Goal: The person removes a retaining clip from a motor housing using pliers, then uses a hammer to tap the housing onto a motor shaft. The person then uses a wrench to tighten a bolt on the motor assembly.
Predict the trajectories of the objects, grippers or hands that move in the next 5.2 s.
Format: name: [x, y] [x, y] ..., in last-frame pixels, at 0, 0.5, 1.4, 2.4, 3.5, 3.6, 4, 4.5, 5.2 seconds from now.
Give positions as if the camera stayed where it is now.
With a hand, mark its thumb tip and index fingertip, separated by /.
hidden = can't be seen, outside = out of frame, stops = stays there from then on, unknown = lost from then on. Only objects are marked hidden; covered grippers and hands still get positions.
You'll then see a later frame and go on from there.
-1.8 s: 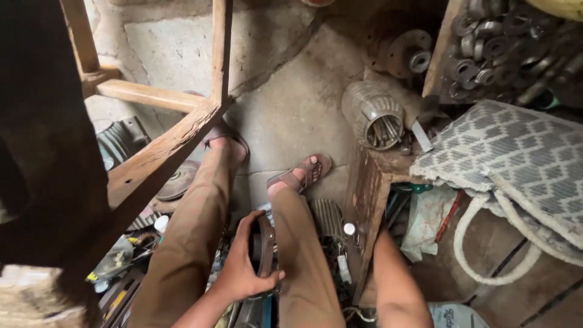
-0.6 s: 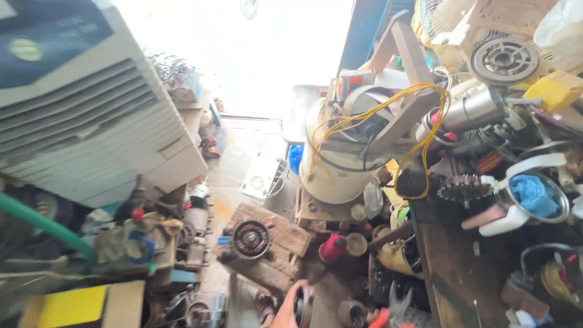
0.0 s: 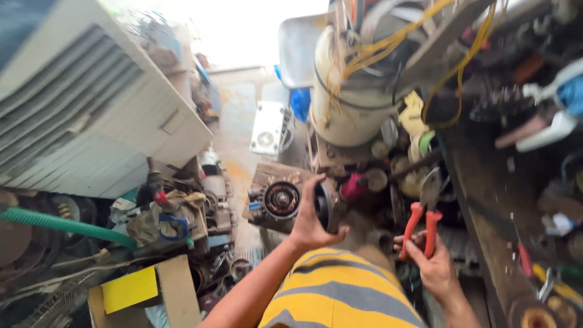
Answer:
round metal motor end cover: [327, 206] [342, 214] [329, 215] [325, 218] [333, 231] [335, 232] [341, 232] [355, 238] [357, 237]
red-handled pliers: [424, 213] [426, 266] [447, 282] [433, 242] [410, 259] [412, 259] [415, 249] [433, 253] [434, 246]
left hand: [343, 230]/[320, 178] [353, 229]/[332, 182] [338, 231]/[322, 183] [342, 239]/[314, 186] [350, 252]/[324, 196] [351, 251]/[324, 197] [358, 252]/[327, 197] [368, 258]/[343, 201] [362, 266]/[355, 198]
right hand: [407, 248]/[412, 242] [403, 273]/[413, 265] [411, 276]/[420, 269] [411, 287]/[419, 277] [446, 273]/[416, 251] [448, 273]/[423, 251] [438, 242]/[435, 222] [459, 239]/[449, 225] [461, 227]/[451, 214]

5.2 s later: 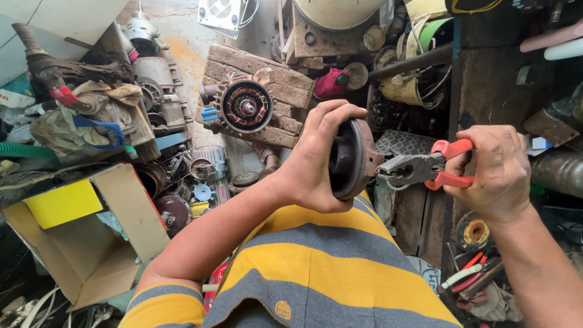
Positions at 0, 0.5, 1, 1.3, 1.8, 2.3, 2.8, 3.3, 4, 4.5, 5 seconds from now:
round metal motor end cover: [352, 159] [351, 172] [323, 170] [326, 144] [332, 154] [320, 152] [327, 150] [323, 136] [330, 139] [320, 136] [325, 135]
red-handled pliers: [430, 167] [437, 168] [410, 138] [389, 155] [401, 183] [394, 185] [400, 169] [409, 149] [399, 177] [395, 171] [392, 159]
left hand: [350, 190]/[360, 108] [316, 208]/[395, 141] [284, 204]/[372, 170] [328, 180]/[331, 97] [357, 158]/[319, 109] [352, 159]/[307, 125] [348, 158]/[320, 114] [342, 160]/[307, 85] [357, 145]/[313, 105] [351, 147]/[305, 109] [347, 139]/[311, 106]
right hand: [466, 148]/[465, 134] [467, 133]/[475, 119] [434, 105]/[440, 86] [390, 176]/[392, 160] [389, 202]/[403, 183] [383, 200]/[399, 183] [404, 172]/[414, 159] [396, 182]/[407, 172] [383, 201]/[397, 176] [383, 190]/[390, 169] [391, 167]/[399, 147]

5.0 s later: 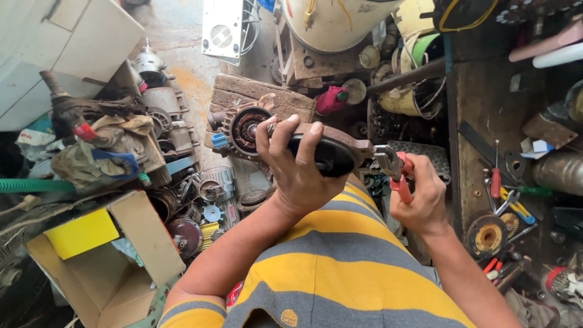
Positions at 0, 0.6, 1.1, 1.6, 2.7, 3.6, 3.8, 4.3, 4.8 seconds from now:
round metal motor end cover: [332, 151] [351, 162] [353, 154] [360, 161] [362, 175] [324, 180] [321, 157] [319, 151] [323, 161]
red-handled pliers: [397, 169] [415, 154] [420, 191] [419, 189] [432, 188] [404, 156] [397, 155] [460, 165] [405, 192]
left hand: [352, 154]/[317, 126] [350, 197]/[353, 108] [377, 160]/[338, 113] [383, 169]/[351, 121] [380, 193]/[355, 128] [296, 210]/[368, 183] [312, 196]/[330, 125] [333, 169]/[309, 111] [356, 158]/[305, 134]
right hand: [397, 177]/[402, 157] [438, 147]/[442, 135] [407, 210]/[416, 189] [409, 204]/[414, 184] [449, 184]/[451, 157] [421, 139]/[424, 122] [416, 183]/[408, 161] [451, 235]/[449, 212] [390, 204]/[393, 185]

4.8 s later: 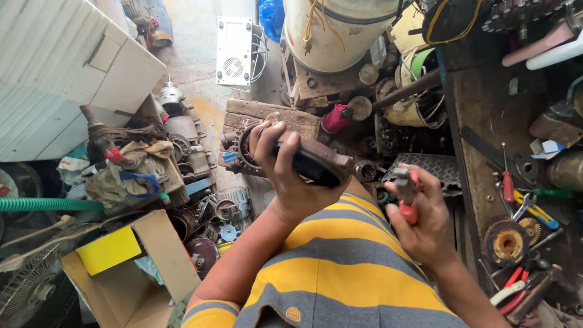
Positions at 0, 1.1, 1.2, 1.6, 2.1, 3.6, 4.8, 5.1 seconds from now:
round metal motor end cover: [316, 162] [310, 147] [315, 147] [315, 193] [322, 170] [328, 188] [325, 182] [316, 188]
red-handled pliers: [405, 193] [376, 155] [378, 152] [391, 165] [427, 166] [422, 173] [411, 193] [403, 177]
left hand: [350, 160]/[296, 137] [342, 144]/[298, 122] [343, 152]/[304, 113] [293, 213]/[354, 194] [327, 196]/[321, 140] [317, 221]/[336, 175] [320, 214]/[325, 154] [315, 222]/[323, 158]
right hand: [392, 207]/[393, 187] [360, 166]/[379, 143] [372, 157]/[385, 135] [396, 135]/[399, 116] [434, 201]/[424, 183] [443, 162]/[424, 154] [442, 211]/[428, 190] [437, 174]/[421, 163]

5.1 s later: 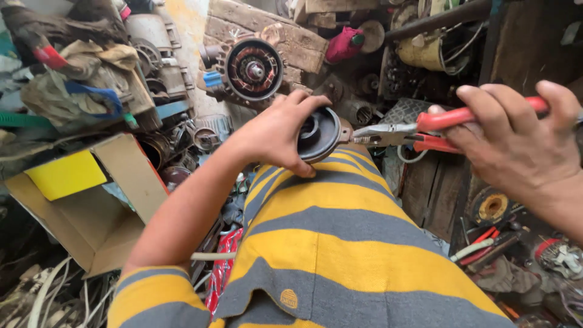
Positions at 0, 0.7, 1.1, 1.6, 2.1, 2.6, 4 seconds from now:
round metal motor end cover: [316, 133] [320, 124] [290, 140] [255, 115] [323, 115] [326, 120] [336, 123]
red-handled pliers: [424, 132] [420, 136] [465, 106] [532, 119] [533, 132] stops
small metal bolt: hidden hidden hidden hidden [354, 119] [371, 128] [381, 131]
left hand: [311, 173]/[330, 96] [313, 163]/[328, 83] [300, 180]/[297, 97] [288, 142]/[239, 68] [341, 136]/[310, 72] [345, 137]/[322, 84] [349, 144]/[339, 87]
right hand: [466, 135]/[451, 118] [452, 143]/[441, 130] [445, 140]/[449, 126] [510, 118]/[534, 119] [421, 115]/[424, 113] [370, 132]/[377, 126] [383, 141]/[406, 127]

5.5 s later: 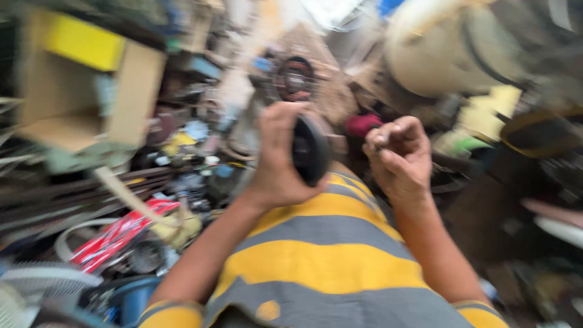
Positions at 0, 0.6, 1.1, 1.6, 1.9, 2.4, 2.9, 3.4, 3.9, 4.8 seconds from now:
round metal motor end cover: [312, 149] [287, 145] [256, 203] [204, 251] [186, 278] [177, 296] [178, 233] [278, 166] [305, 99] [318, 112]
small metal bolt: [373, 141] [418, 161] [446, 174] hidden hidden hidden hidden hidden hidden hidden
left hand: [323, 173]/[299, 104] [308, 177]/[282, 121] [295, 215]/[239, 176] [235, 243]/[177, 242] [213, 269]/[160, 273] [200, 285]/[153, 294] [212, 249]/[159, 209] [231, 179]/[290, 127] [278, 135]/[315, 69] [268, 98]/[279, 77]
right hand: [388, 157]/[401, 135] [471, 243]/[491, 237] [451, 181]/[469, 162] [265, 155]/[261, 141] [162, 185]/[159, 174] [68, 244]/[61, 235] [286, 189]/[282, 173] [346, 178]/[341, 161] [334, 147]/[332, 119] [308, 138]/[338, 86]

